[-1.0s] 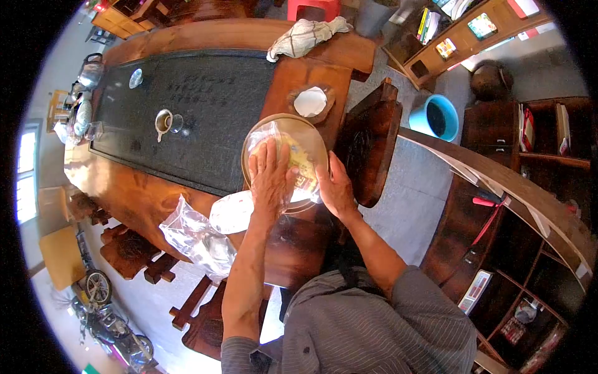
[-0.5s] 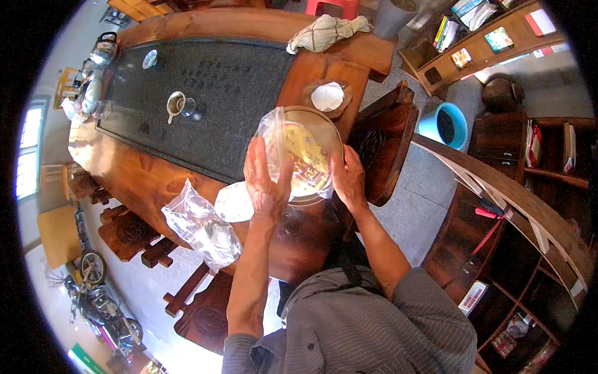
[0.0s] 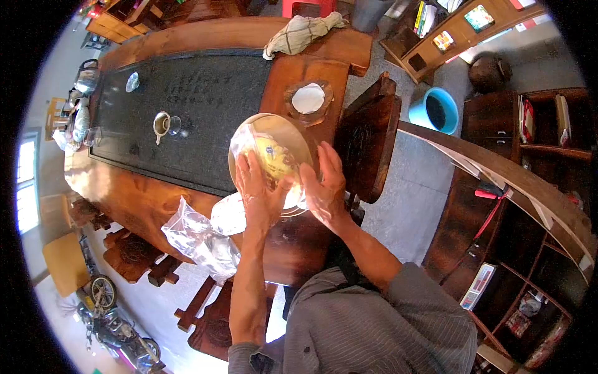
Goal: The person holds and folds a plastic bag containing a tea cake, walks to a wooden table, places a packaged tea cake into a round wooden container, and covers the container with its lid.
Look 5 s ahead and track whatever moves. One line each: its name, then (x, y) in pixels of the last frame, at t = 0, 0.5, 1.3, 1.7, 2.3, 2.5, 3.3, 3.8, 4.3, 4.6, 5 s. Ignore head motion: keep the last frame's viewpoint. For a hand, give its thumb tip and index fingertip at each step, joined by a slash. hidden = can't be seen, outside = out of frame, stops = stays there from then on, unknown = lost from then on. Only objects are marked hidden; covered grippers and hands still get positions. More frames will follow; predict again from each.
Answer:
tea cake wrapped in clear plastic bag: (267, 164) (245, 165) (288, 183) (275, 182) (229, 188) (229, 187) (282, 167) hidden hidden hidden hidden
round wooden container lid: (272, 159) (267, 162) (294, 161) (315, 157) (350, 129) (350, 128) (316, 139) (283, 165) (276, 173) (284, 169) (286, 171)
left hand: (292, 178)/(250, 151) (265, 192)/(233, 162) (265, 176)/(295, 161) (249, 182)/(271, 159) (201, 195)/(213, 170) (200, 190)/(210, 165) (308, 177)/(283, 151) (273, 222)/(269, 216) (271, 207)/(258, 205) (275, 201)/(257, 201) (267, 204)/(258, 203)
right hand: (306, 169)/(319, 148) (268, 189)/(288, 159) (294, 190)/(305, 161) (325, 163)/(337, 142) (376, 137)/(389, 117) (376, 134)/(390, 115) (319, 175)/(334, 142) (287, 208)/(276, 196) (286, 175)/(291, 150) (295, 139)/(313, 123) (299, 138)/(314, 123)

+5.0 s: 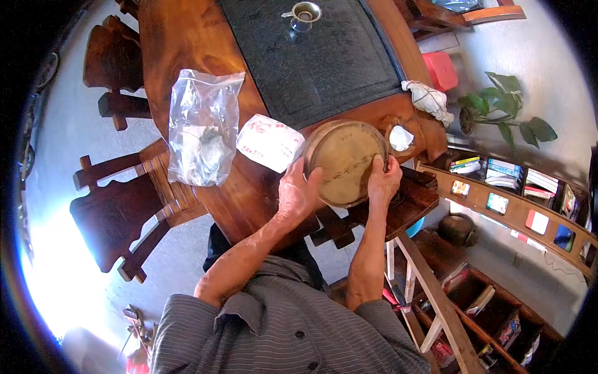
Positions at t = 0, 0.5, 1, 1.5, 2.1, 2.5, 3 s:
round wooden container lid: (349, 164) (345, 164) (344, 162) (345, 161) (336, 184) (325, 198) (291, 225)
round wooden container base: (340, 161) (341, 160) (338, 159) (341, 159) (332, 179) (323, 190) (294, 216)
left hand: (318, 170)/(303, 158) (311, 165)/(305, 162) (310, 162)/(302, 160) (311, 161)/(303, 160) (303, 182)/(294, 178) (288, 198)/(278, 191) (250, 209)/(242, 196)
right hand: (378, 156)/(389, 157) (383, 138)/(382, 144) (374, 125)/(374, 141) (373, 125)/(374, 133) (368, 146)/(367, 161) (366, 162)/(359, 174) (346, 195)/(335, 193)

